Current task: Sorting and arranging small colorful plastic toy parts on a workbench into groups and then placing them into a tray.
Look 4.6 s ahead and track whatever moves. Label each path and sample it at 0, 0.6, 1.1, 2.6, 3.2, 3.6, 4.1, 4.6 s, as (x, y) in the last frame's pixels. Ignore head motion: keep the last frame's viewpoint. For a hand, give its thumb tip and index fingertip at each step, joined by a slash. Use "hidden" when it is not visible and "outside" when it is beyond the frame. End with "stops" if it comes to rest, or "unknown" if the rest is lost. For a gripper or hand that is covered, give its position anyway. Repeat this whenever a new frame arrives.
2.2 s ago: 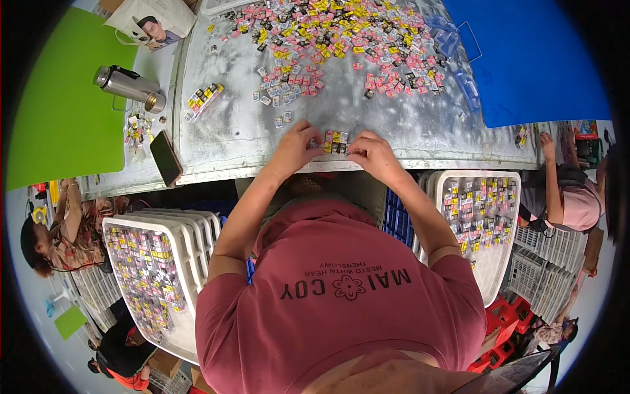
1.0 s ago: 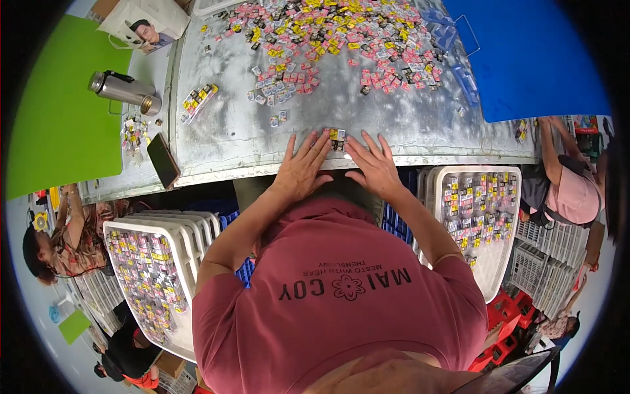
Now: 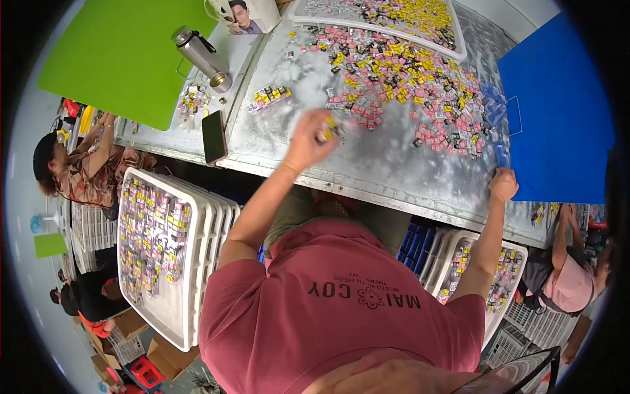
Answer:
clear pack of colorful toy parts: (332, 129) (278, 93) (276, 98) (167, 285) (164, 278) (165, 279) hidden hidden
clear pack of colorful toy parts: (270, 98) (279, 96) (277, 103) (171, 284) (168, 277) (169, 278) hidden hidden
clear plastic blister tray: (501, 160) (442, 169) hidden hidden hidden hidden hidden (375, 173)
left hand: (333, 137)/(327, 113) (276, 110)/(269, 78) (279, 114)/(268, 85) (183, 292)/(158, 294) (179, 281)/(151, 285) (177, 275)/(153, 285) (153, 248)/(135, 243) (326, 144)/(329, 131)
right hand: (500, 167)/(502, 169) (442, 171)/(444, 170) (400, 174)/(401, 171) (402, 163)/(404, 161) (401, 164)/(404, 162) (397, 168)/(400, 166) (394, 177)/(398, 178) (375, 177)/(376, 167)

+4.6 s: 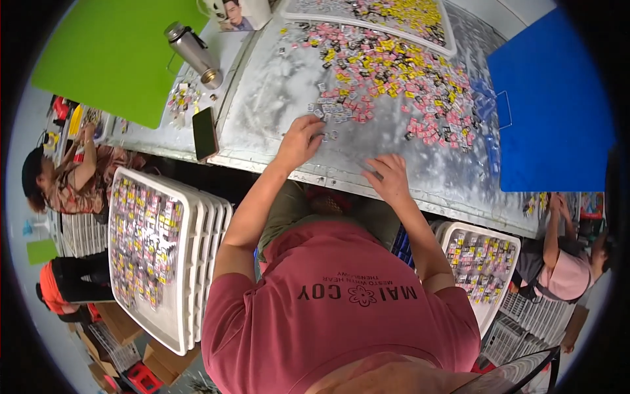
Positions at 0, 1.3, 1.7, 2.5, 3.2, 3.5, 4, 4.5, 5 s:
left hand: (320, 137)/(323, 124) (351, 135)/(349, 117) (350, 138)/(347, 117) (336, 145)/(337, 120) (337, 146)/(335, 122) (335, 145)/(334, 121) (349, 118)/(361, 108) (354, 121)/(357, 111) (354, 116)/(358, 107)
right hand: (368, 171)/(370, 160) (340, 111)/(331, 90) (362, 116)/(352, 95) (381, 118)/(376, 106) (369, 126)/(369, 111) (376, 122)/(375, 109) (386, 120)/(384, 111) (382, 117)/(379, 109) (373, 120)/(369, 108)

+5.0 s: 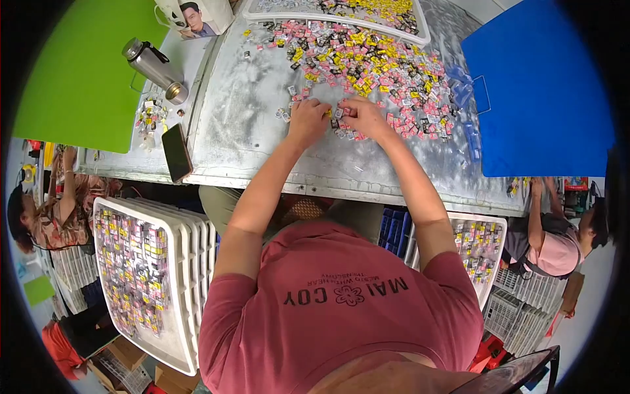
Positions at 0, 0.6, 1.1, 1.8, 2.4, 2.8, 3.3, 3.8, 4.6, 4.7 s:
small yellow toy part: (328, 113) (333, 110) (334, 130) (336, 163) stops
left hand: (326, 116)/(329, 107) (328, 113)/(330, 106) (332, 159)/(338, 149) (335, 186)/(336, 169) (334, 181)/(334, 173) (333, 178)/(334, 168) (302, 148)/(304, 135) (317, 139)/(316, 127) (330, 125)/(333, 115) (330, 125)/(334, 115)
right hand: (346, 118)/(340, 106) (339, 116)/(333, 104) (348, 121)/(348, 109) (343, 169)/(338, 156) (349, 168)/(350, 160) (349, 168)/(349, 160) (346, 139)/(343, 132) (347, 139)/(347, 132) (352, 126)/(356, 121) (352, 126)/(355, 121)

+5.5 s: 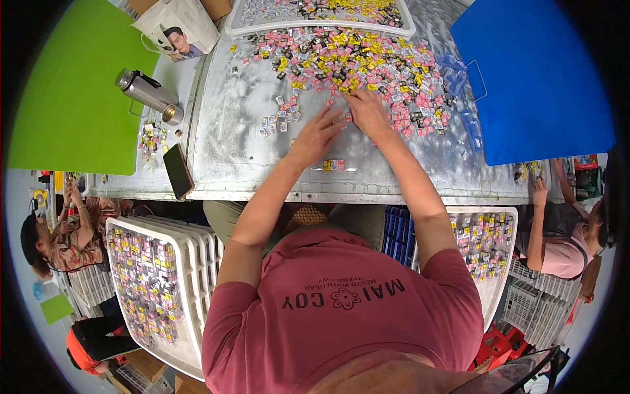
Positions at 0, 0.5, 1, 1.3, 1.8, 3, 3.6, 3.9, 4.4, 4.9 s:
row of small colorful toy parts: hidden hidden hidden (328, 126) (330, 125) (335, 127) (331, 125) (331, 127) (334, 174) (336, 172)
left hand: (334, 135)/(344, 121) (328, 146)/(334, 125) (323, 142)/(330, 120) (304, 140)/(312, 120) (317, 137)/(322, 116) (319, 136)/(322, 112) (321, 134)/(320, 119) (324, 133)/(323, 122) (327, 180)/(328, 168) (325, 178)/(324, 170)
right hand: (351, 104)/(346, 97) (346, 125)/(339, 117) (355, 129)/(352, 120) (353, 126)/(352, 116) (403, 83)/(405, 79) (359, 129)/(352, 115) (341, 131)/(335, 116) (339, 131)/(335, 119) (344, 177)/(341, 164) (350, 177)/(346, 164)

